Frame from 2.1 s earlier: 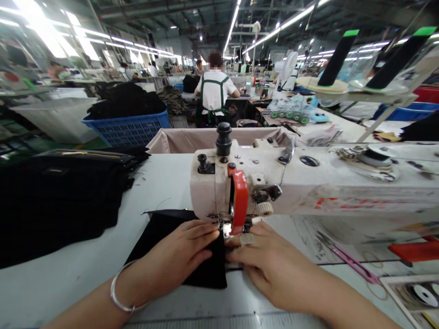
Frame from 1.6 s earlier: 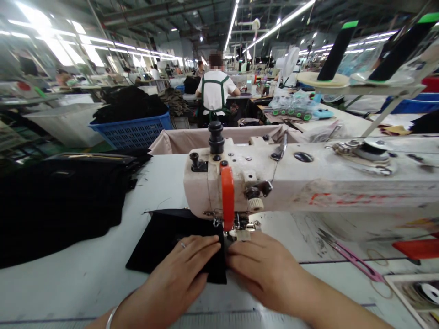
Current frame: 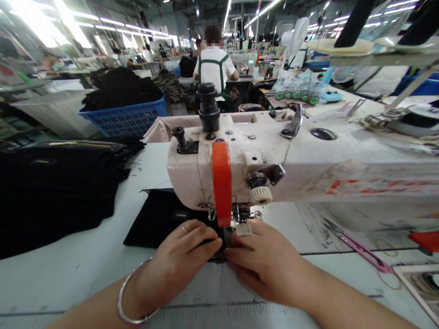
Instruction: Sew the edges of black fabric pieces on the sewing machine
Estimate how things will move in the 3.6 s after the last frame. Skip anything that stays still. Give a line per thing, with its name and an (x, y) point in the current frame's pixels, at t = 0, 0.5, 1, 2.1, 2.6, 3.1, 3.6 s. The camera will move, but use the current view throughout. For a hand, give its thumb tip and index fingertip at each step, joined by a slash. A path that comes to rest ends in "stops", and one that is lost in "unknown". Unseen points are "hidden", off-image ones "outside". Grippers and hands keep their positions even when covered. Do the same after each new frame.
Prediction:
black fabric zipper pouch: (176, 221) (176, 221) (176, 216) (175, 203) (176, 193) (174, 273) (176, 274)
left hand: (212, 248)/(224, 246) (208, 240)/(220, 237) unknown
right hand: (237, 264)/(225, 261) (236, 262)/(222, 258) (236, 257)/(223, 254) (231, 261)/(222, 252) (229, 255)/(221, 248) (233, 251)/(229, 252) (230, 264)/(216, 255)

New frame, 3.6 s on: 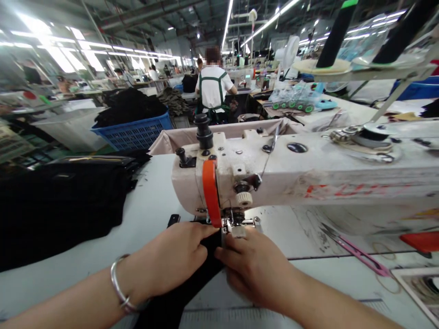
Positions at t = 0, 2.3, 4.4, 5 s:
black fabric zipper pouch: (180, 279) (188, 295) (193, 242) (195, 219)
left hand: (199, 245)/(225, 239) outside (212, 292)/(222, 300) (213, 250)/(223, 252)
right hand: (231, 269)/(217, 260) outside unknown

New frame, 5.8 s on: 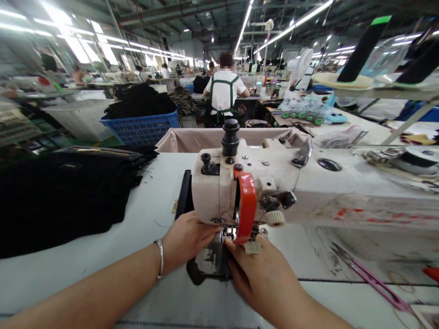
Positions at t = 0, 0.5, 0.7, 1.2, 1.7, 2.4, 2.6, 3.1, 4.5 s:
black fabric zipper pouch: (195, 203) (186, 212) (195, 290) (193, 285) (188, 269) (183, 249) (182, 238) (186, 208) (182, 216)
left hand: (218, 229)/(220, 231) (214, 232)/(220, 237) (209, 245)/(222, 241) (205, 252)/(226, 243) (212, 264)/(231, 257) (218, 283)/(231, 267) (216, 269)/(229, 254) (209, 241)/(216, 239) (221, 235)/(229, 235)
right hand: (236, 261)/(225, 245) (235, 260)/(225, 250) (236, 262)/(227, 255) (236, 265)/(228, 256) (244, 273)/(230, 272) (246, 275)/(226, 262) (246, 272)/(227, 256) (249, 249)/(242, 248) (239, 241)/(229, 242)

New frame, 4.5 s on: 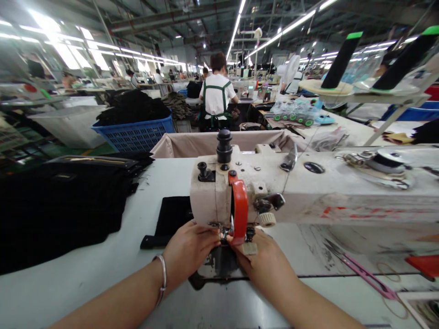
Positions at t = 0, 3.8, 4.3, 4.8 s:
black fabric zipper pouch: (63, 184) (63, 184) (61, 188) (149, 286)
left hand: (220, 238)/(227, 238) outside (34, 168)/(37, 168) unknown

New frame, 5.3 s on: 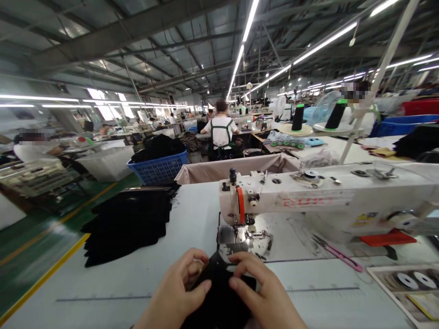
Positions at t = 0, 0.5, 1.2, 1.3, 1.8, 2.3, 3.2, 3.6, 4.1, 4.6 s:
black fabric zipper pouch: (216, 297) (222, 314) (221, 323) (222, 327) (200, 287) (216, 256) (212, 249) (212, 247) stops
left hand: (211, 283)/(211, 270) (213, 300)/(213, 281) (215, 299)/(219, 301) (217, 301)/(221, 309) (221, 247)/(223, 251) (237, 222)/(237, 218) (225, 243)/(240, 242) (226, 243)/(239, 241) (232, 283)/(239, 246) (232, 274)/(241, 258)
right hand: (233, 283)/(235, 283) (237, 311)/(240, 312) (237, 317)/(233, 316) (238, 323)/(221, 328) (227, 279)/(222, 275) (242, 255)/(236, 252) (245, 256)/(236, 251) (246, 254)/(236, 249) (274, 259)/(254, 258) (254, 272)/(249, 274)

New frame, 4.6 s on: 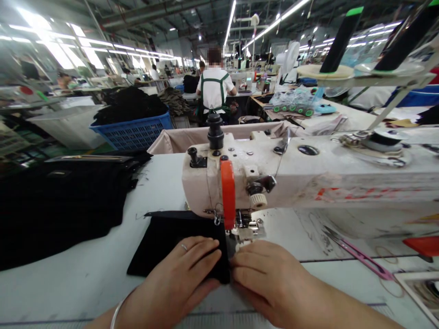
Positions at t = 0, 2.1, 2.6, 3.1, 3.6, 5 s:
black fabric zipper pouch: (180, 247) (182, 226) (181, 205) (181, 206) (175, 283) (197, 278)
left hand: (211, 279)/(224, 258) (213, 253)/(228, 255) unknown
right hand: (241, 283)/(234, 285) (241, 272)/(221, 259) (237, 264)/(220, 249) (235, 261)/(224, 254) (232, 267)/(216, 247) (225, 269)/(225, 272)

